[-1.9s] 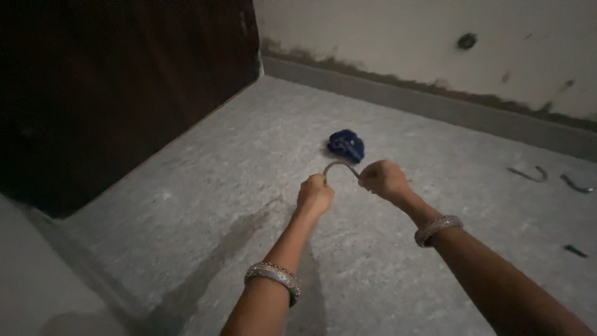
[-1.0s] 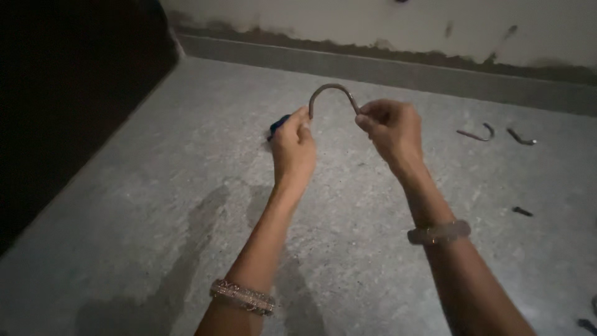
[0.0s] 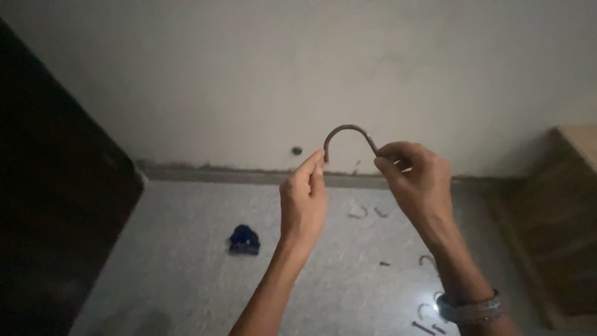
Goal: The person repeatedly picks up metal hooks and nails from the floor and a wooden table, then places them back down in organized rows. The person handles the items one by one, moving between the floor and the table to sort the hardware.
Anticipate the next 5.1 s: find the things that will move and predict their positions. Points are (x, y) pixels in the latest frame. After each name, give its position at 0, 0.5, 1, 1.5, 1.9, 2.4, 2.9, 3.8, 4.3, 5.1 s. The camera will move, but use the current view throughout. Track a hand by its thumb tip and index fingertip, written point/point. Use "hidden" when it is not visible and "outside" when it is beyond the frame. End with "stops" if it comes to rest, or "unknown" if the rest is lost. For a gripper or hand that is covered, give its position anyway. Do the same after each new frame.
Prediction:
rusty brown J-hook: (355, 128) outside hidden hidden hidden hidden hidden hidden hidden hidden
left hand: (318, 164)/(320, 150) outside unknown
right hand: (380, 160)/(383, 151) outside unknown

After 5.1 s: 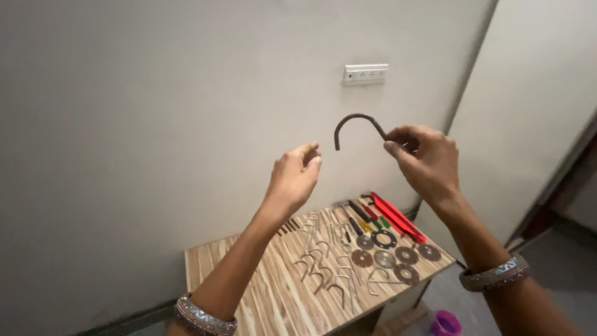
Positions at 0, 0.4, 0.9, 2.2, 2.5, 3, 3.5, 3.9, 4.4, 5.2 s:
rusty brown J-hook: (367, 117) (338, 103) (312, 118) (296, 225) (296, 230) (297, 231) (295, 227) (285, 202) (285, 202) hidden
left hand: (316, 159)/(313, 144) (308, 144)/(304, 135) (290, 159)/(285, 153) (296, 246)/(296, 242) (295, 248)/(296, 248) (297, 250)/(297, 247) (295, 245)/(295, 242) (286, 217)/(287, 213) (252, 166)/(253, 161) (152, 135)/(136, 124)
right hand: (388, 144)/(389, 134) (356, 128)/(356, 122) (325, 141)/(326, 137) (308, 244)/(311, 244) (308, 250)/(311, 249) (310, 251)/(311, 251) (307, 244)/(310, 242) (292, 213)/(294, 211) (261, 165)/(262, 163) (164, 122)/(158, 116)

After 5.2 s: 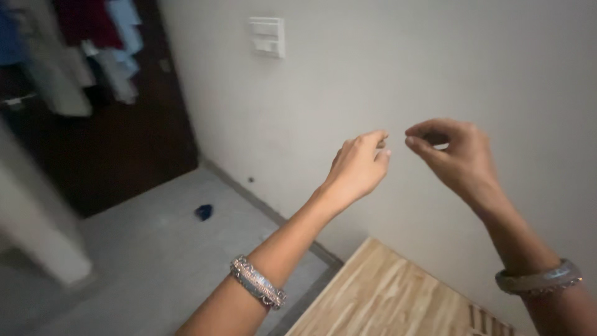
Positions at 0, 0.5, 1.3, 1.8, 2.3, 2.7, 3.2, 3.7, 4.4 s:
left hand: (387, 151)/(384, 133) (192, 158)/(194, 134) outside outside outside outside (13, 72)/(26, 76) (63, 71)/(70, 74) (111, 82)/(117, 85)
right hand: (411, 142)/(411, 134) (219, 138)/(222, 127) outside outside outside outside (33, 71)/(42, 66) (86, 72)/(93, 67) (119, 83)/(129, 79)

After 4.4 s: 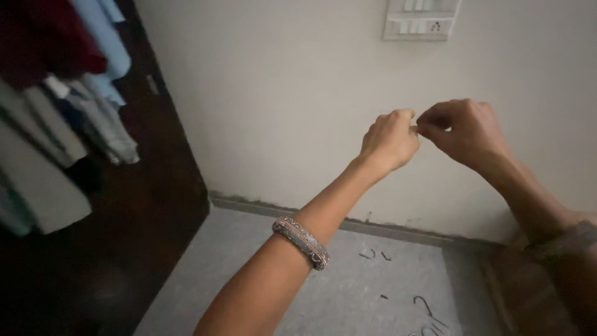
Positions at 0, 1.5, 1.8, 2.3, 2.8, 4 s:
silver steel J-hook: (371, 258) (371, 258) (371, 258) (371, 258) (371, 258) (382, 274)
left hand: (410, 130)/(408, 133) (403, 161)/(406, 160) (392, 197)/(394, 197) (378, 248)/(379, 249) (375, 276)/(375, 277) (376, 279)/(377, 277)
right hand: (420, 128)/(426, 119) (410, 165)/(411, 164) (400, 203)/(402, 203) (385, 256)/(387, 258) (382, 287)/(387, 292) (390, 285)/(395, 287)

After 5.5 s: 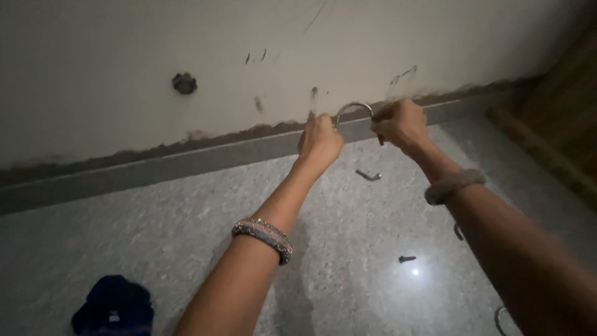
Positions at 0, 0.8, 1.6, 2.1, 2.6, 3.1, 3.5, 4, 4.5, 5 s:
silver steel J-hook: (361, 105) outside hidden hidden hidden hidden hidden hidden hidden hidden
left hand: (333, 132)/(330, 127) (400, 39)/(393, 19) outside unknown
right hand: (375, 126)/(377, 119) (467, 30)/(467, 18) outside unknown

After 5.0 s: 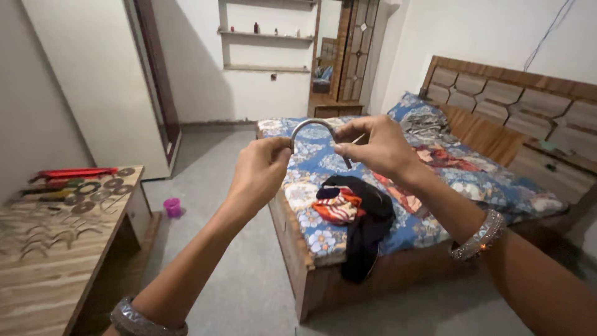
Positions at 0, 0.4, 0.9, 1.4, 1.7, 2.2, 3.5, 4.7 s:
silver steel J-hook: (322, 122) (332, 91) (307, 76) (233, 63) (177, 54) (98, 50) outside outside
left hand: (287, 148)/(291, 141) (304, 113)/(307, 111) (287, 96)/(287, 92) (218, 81)/(215, 78) (163, 70)/(160, 65) (84, 67)/(82, 66) outside outside
right hand: (338, 150)/(336, 137) (346, 113)/(343, 103) (320, 92)/(316, 85) (250, 78)/(245, 74) (196, 70)/(191, 64) (118, 64)/(113, 59) outside outside

